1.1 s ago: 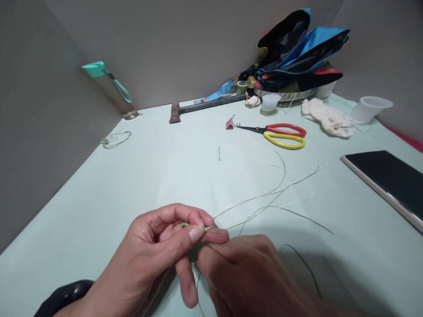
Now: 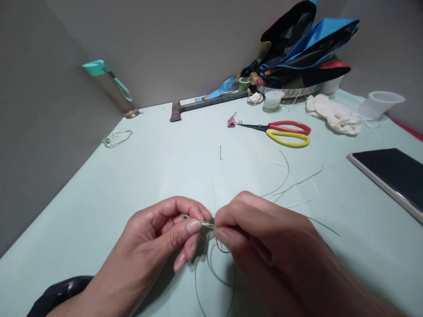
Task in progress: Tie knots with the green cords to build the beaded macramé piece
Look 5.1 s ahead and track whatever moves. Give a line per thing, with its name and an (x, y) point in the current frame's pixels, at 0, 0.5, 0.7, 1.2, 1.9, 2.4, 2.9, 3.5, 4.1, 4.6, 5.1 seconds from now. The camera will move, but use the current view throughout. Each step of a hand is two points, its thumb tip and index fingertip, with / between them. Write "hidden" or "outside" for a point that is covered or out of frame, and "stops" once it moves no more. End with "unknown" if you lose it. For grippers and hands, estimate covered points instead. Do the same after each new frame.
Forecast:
green beaded macramé piece with cords: (200, 223) (201, 227) (201, 227) (204, 228) (211, 243) (204, 228) (205, 233) (203, 227) (202, 226) (204, 228) (204, 229)
left hand: (208, 211)/(207, 227) (206, 212)/(202, 237) (206, 213)/(201, 234) (215, 218)/(208, 242) (216, 234)/(211, 254) (214, 219)/(206, 241) (216, 222)/(205, 245) (213, 217)/(202, 239) (212, 218)/(202, 240) (212, 218)/(204, 240) (213, 220)/(205, 243)
right hand: (227, 227)/(217, 259) (247, 260)/(200, 229) (239, 253)/(196, 226) (234, 208)/(240, 241) (229, 207)/(223, 230) (210, 249)/(210, 274) (217, 260)/(234, 278) (215, 252)/(212, 277) (231, 212)/(230, 234) (206, 258)/(209, 280) (202, 260)/(226, 280)

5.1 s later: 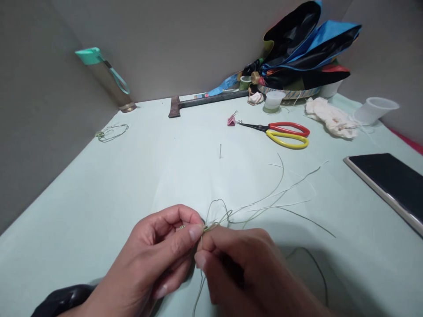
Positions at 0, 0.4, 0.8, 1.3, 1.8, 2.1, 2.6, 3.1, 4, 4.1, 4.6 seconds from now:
green beaded macramé piece with cords: (204, 229) (207, 235) (203, 221) (210, 237) (203, 233) (206, 234) (207, 245) (204, 236) (213, 243) (214, 237) (211, 236)
left hand: (213, 220)/(204, 244) (209, 219)/(206, 248) (209, 212)/(205, 237) (220, 224)/(210, 262) (213, 217)/(211, 236) (215, 221)/(213, 240) (217, 241)/(211, 261) (211, 236)/(212, 242) (217, 227)/(212, 211) (216, 227)/(216, 242) (213, 228)/(204, 261)
right hand: (201, 262)/(225, 282) (205, 271)/(233, 285) (204, 265)/(227, 304) (219, 217)/(213, 247) (221, 219)/(224, 253) (224, 217)/(225, 251) (231, 228)/(227, 265) (221, 213)/(231, 241) (209, 234)/(222, 244) (204, 222)/(223, 238) (209, 221)/(228, 243)

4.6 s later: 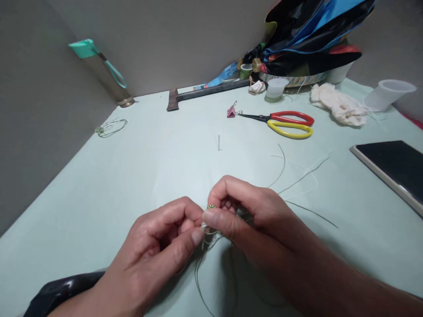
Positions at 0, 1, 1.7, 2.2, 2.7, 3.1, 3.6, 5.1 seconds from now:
left hand: (208, 219)/(199, 251) (209, 218)/(205, 238) (214, 221)/(206, 245) (218, 231)/(214, 255) (218, 221)/(216, 244) (211, 212)/(212, 250) (213, 229)/(209, 246) (209, 220)/(196, 246)
right hand: (203, 212)/(223, 233) (205, 209)/(216, 219) (196, 222)/(205, 226) (178, 227)/(215, 231) (189, 222)/(213, 226) (208, 210)/(210, 230) (205, 214)/(215, 224) (205, 216)/(215, 220)

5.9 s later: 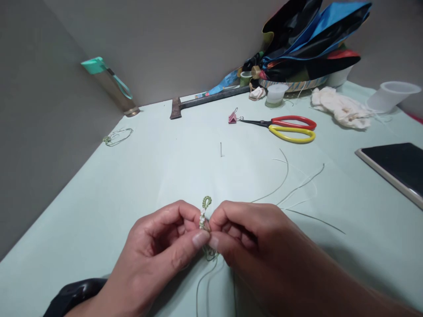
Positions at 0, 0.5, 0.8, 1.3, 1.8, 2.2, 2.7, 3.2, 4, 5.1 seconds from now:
green beaded macramé piece with cords: (202, 220) (201, 225) (209, 225) (216, 226) (215, 229) (215, 230) (216, 227) (207, 215) (207, 221) (201, 221)
left hand: (209, 223)/(202, 234) (212, 225)/(200, 246) (211, 230)/(203, 247) (229, 209)/(224, 216) (215, 223)/(212, 244) (212, 221)/(207, 245) (218, 224)/(216, 246) (211, 214)/(209, 227) (216, 221)/(204, 232) unknown
right hand: (214, 235)/(221, 254) (190, 238)/(206, 248) (192, 234)/(205, 236) (190, 224)/(222, 229) (189, 227)/(224, 233) (198, 223)/(221, 234) (201, 218)/(227, 235) (213, 231)/(216, 232) (221, 224)/(221, 245) (211, 233)/(211, 226)

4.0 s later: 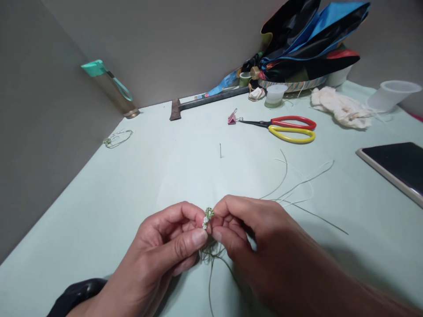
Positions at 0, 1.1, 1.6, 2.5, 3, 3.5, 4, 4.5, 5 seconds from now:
green beaded macramé piece with cords: (206, 224) (200, 223) (203, 222) (210, 219) (223, 232) (227, 241) (229, 237) (229, 239) (228, 228)
right hand: (220, 226)/(220, 248) (210, 236)/(210, 229) unknown

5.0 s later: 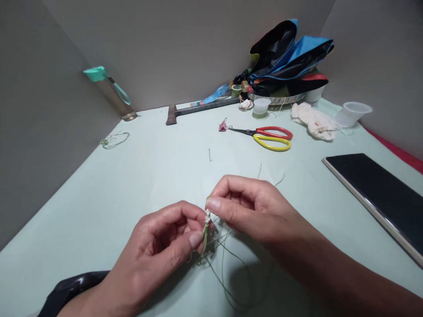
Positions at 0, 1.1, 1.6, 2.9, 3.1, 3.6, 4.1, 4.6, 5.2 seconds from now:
green beaded macramé piece with cords: (208, 217) (207, 219) (208, 218) (199, 215) (198, 213) (200, 213) (200, 213) (203, 220) (204, 221)
left hand: (205, 225)/(208, 236) (204, 222)/(203, 235) (203, 233)/(201, 244) (197, 225)/(211, 231) (190, 220)/(205, 232) (190, 221)/(200, 236) (200, 217)/(203, 236) (206, 221)/(202, 246) (208, 226)/(202, 237)
right hand: (197, 210)/(215, 219) (192, 213)/(215, 223) (195, 209)/(212, 220) (192, 229)/(207, 229) (199, 230)/(202, 227) (207, 226)/(206, 229) (203, 227)/(210, 231) (182, 221)/(204, 225) (195, 217)/(202, 225)

